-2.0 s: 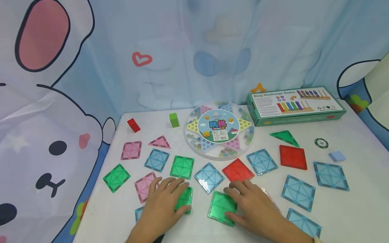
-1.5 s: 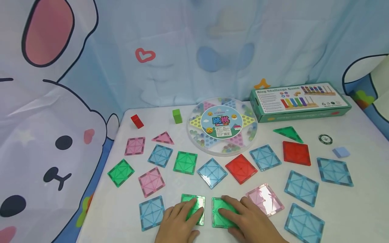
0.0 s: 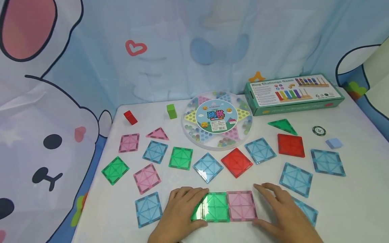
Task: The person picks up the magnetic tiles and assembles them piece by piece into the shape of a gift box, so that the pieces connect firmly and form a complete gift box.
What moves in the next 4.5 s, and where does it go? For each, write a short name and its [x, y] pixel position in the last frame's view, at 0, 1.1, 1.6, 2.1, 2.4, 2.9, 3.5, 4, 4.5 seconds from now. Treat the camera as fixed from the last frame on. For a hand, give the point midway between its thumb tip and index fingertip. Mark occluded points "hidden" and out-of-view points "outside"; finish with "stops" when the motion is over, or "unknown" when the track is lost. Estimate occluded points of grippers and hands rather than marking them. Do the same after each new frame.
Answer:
green square magnetic tile: [193, 207] [193, 209] [194, 212] [196, 214] stops
blue square magnetic tile: [303, 213] [271, 211] [269, 221] stops
blue square magnetic tile: [296, 180] [296, 180] [288, 180] [268, 187] [262, 191] stops
red square magnetic tile: [236, 163] [236, 163] [236, 163] [236, 163] [236, 163] [234, 169] [235, 190] [241, 193] [241, 193]
blue square magnetic tile: [208, 167] [208, 167] [208, 167] [208, 167] [208, 167] [208, 167] [208, 167] [205, 171] [214, 187]
right hand: [258, 207] [272, 208] [289, 185] [267, 191] [251, 174] [235, 173] [230, 182] [206, 174] [214, 192]

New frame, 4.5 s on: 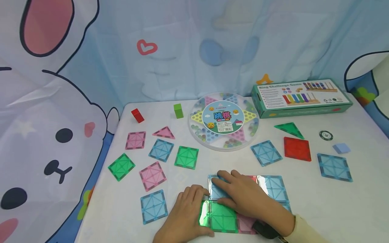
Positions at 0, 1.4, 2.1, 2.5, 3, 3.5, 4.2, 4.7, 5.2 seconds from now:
green square magnetic tile: [201, 215] [202, 220] [202, 218] [202, 221] [203, 223] [207, 223] stops
green square magnetic tile: [187, 157] [198, 191] [197, 190] [198, 191] [198, 193] stops
blue square magnetic tile: [266, 153] [266, 153] [264, 152] [252, 162] [245, 170] stops
blue square magnetic tile: [154, 207] [154, 207] [154, 207] [154, 207] [154, 207] [156, 212] [153, 200] [221, 169] [224, 169]
left hand: [219, 212] [206, 207] [224, 216] [223, 220] [223, 222] [174, 214] [164, 194] [231, 171] [222, 188]
right hand: [220, 192] [238, 216] [268, 157] [256, 167] [246, 176] [275, 189] [287, 207] [289, 205] [289, 198]

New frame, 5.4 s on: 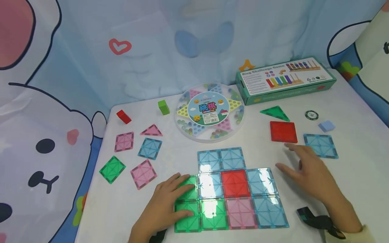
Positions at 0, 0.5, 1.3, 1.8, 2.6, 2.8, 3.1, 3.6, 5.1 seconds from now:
green square magnetic tile: [188, 217] [188, 217] [188, 217] [188, 217] [188, 217] [188, 217] [188, 217] [188, 217] [184, 203]
green square magnetic tile: [214, 215] [214, 215] [214, 215] [214, 215] [214, 215] [214, 215] [214, 215] [214, 215] [213, 203]
blue square magnetic tile: [270, 211] [270, 211] [270, 211] [270, 211] [270, 211] [270, 211] [270, 211] [270, 211] [265, 199]
blue square magnetic tile: [262, 182] [262, 182] [262, 182] [262, 182] [262, 182] [262, 182] [262, 182] [262, 182] [258, 173]
red square magnetic tile: [283, 132] [282, 131] [243, 239] [244, 238] [245, 239] [245, 240] [245, 239] [245, 240] [247, 233]
pink square magnetic tile: [143, 174] [143, 174] [143, 174] [143, 174] [166, 199] [210, 235] [214, 240] [214, 240] [218, 236]
left hand: [200, 198] [211, 210] [212, 209] [182, 188] [172, 203] [210, 230] [220, 240] [221, 241] [222, 226]
right hand: [285, 156] [288, 134] outside outside outside outside outside outside [274, 187]

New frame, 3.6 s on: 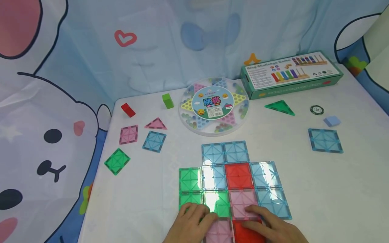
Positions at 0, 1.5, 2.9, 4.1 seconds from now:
green square magnetic tile: [191, 201] [187, 196] [199, 204] [199, 204]
green square magnetic tile: [217, 205] [217, 195] stops
blue square magnetic tile: [273, 203] [269, 192] [261, 194] [262, 192]
blue square magnetic tile: [265, 175] [263, 166] [253, 164] [253, 164]
left hand: [225, 232] [226, 218] [208, 148] [194, 163]
right hand: [249, 241] [278, 181] [261, 172] [261, 171]

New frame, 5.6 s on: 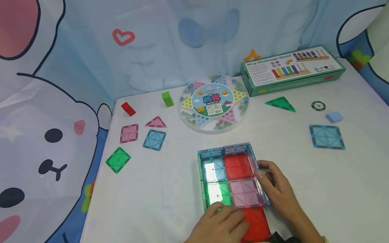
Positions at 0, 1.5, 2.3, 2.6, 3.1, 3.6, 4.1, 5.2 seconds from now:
green square magnetic tile: [204, 197] [202, 192] [189, 177] stops
green square magnetic tile: [218, 194] [218, 194] [203, 175] stops
pink square magnetic tile: [244, 192] [244, 192] [228, 173] stops
blue square magnetic tile: [262, 190] [261, 191] [243, 171] stops
blue square magnetic tile: [253, 161] [254, 161] [237, 144] [238, 144] [238, 144] hidden hidden hidden
red square magnetic tile: [238, 167] [238, 167] [223, 150] [223, 156] stops
blue square magnetic tile: [215, 170] [215, 170] [201, 154] [197, 156] stops
green square magnetic tile: [201, 168] [200, 163] [188, 151] [189, 151] [189, 151] [189, 151] [189, 151] hidden
blue square magnetic tile: [236, 149] [236, 149] [223, 134] [223, 135] [223, 135] hidden hidden hidden
blue square magnetic tile: [211, 154] [211, 154] [198, 138] [199, 138] [199, 138] [199, 138] [199, 138] hidden
red square magnetic tile: [255, 223] [249, 208] [232, 185] stops
pink square magnetic tile: hidden [217, 209] [203, 189] stops
blue square magnetic tile: [327, 137] [327, 137] [327, 137] [325, 138] [298, 133] [222, 142] stops
blue square magnetic tile: [154, 140] [154, 140] [154, 140] [154, 140] [154, 140] [154, 141] [154, 144] [196, 145]
left hand: [253, 231] [223, 196] [197, 179] [167, 156] [165, 146] [165, 145] [161, 144] [189, 145]
right hand: [261, 168] [261, 168] [262, 142] [333, 140] [306, 134] [232, 142] [250, 159] [245, 165]

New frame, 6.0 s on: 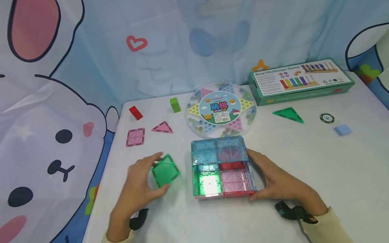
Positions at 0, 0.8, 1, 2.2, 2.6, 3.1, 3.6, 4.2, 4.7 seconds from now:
green square magnetic tile: [165, 171] [214, 185] stops
pink square magnetic tile: [136, 137] [136, 137] [136, 135] [162, 148] [239, 176] stops
pink triangular magnetic tile: [163, 128] [163, 128] [163, 128] [163, 128] [163, 128] [163, 128] [165, 128] [169, 133] [172, 137]
left hand: [170, 169] [174, 145] [155, 141] [178, 149] [250, 177] [249, 176] [170, 132] [170, 132] [174, 141]

